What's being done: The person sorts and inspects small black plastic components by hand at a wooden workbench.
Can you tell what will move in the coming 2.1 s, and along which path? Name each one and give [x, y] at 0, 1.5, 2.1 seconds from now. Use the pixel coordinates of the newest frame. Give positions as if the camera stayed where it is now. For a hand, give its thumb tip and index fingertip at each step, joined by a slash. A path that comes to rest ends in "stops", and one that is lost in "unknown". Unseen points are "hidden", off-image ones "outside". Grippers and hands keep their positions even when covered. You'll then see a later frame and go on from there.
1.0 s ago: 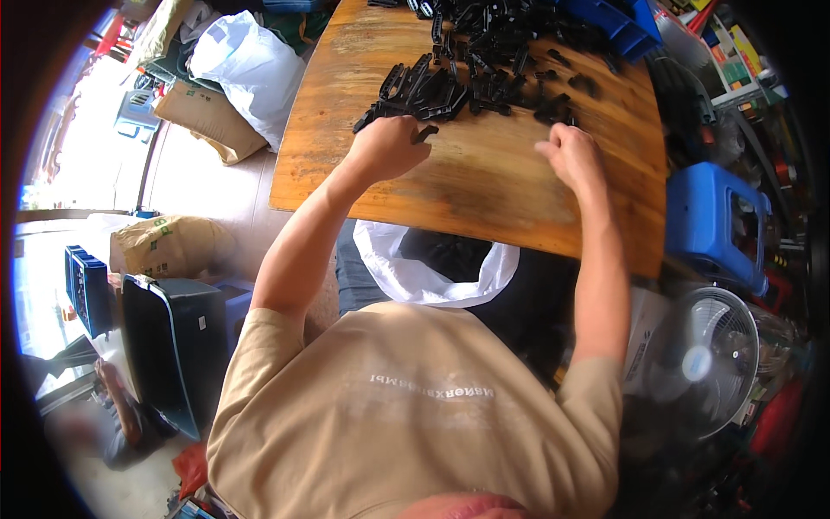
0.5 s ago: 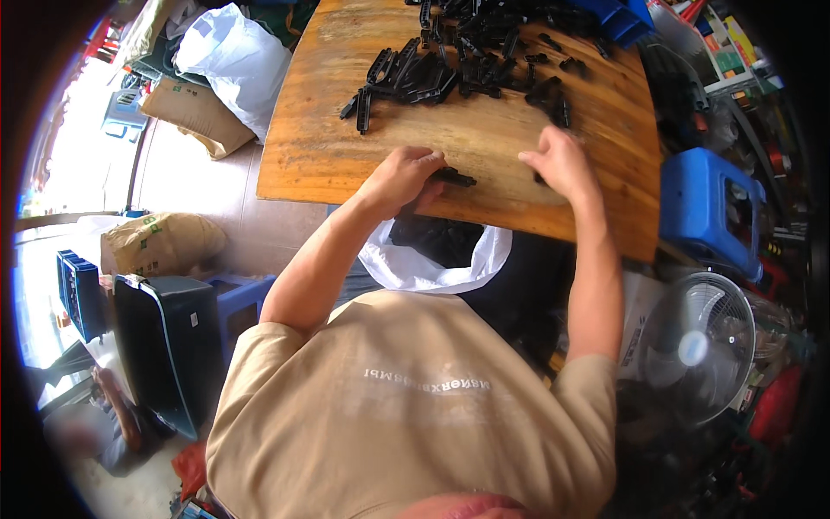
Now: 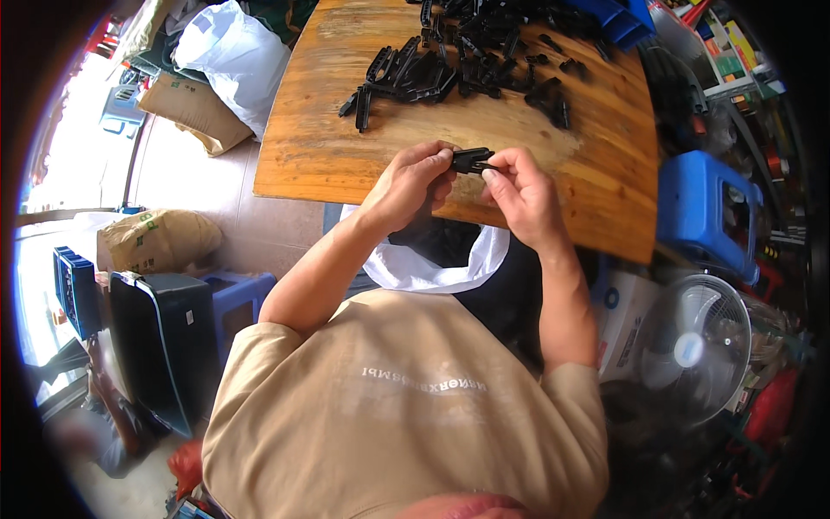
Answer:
long black plastic component: [362, 108] [365, 100] [444, 175]
small black plastic piece: hidden [545, 94] [462, 189]
left hand: [447, 152]/[460, 161] [379, 110]/[352, 111] [449, 148]/[446, 153]
right hand: [489, 174]/[491, 167] [525, 123]/[543, 122] [476, 189]/[471, 186]

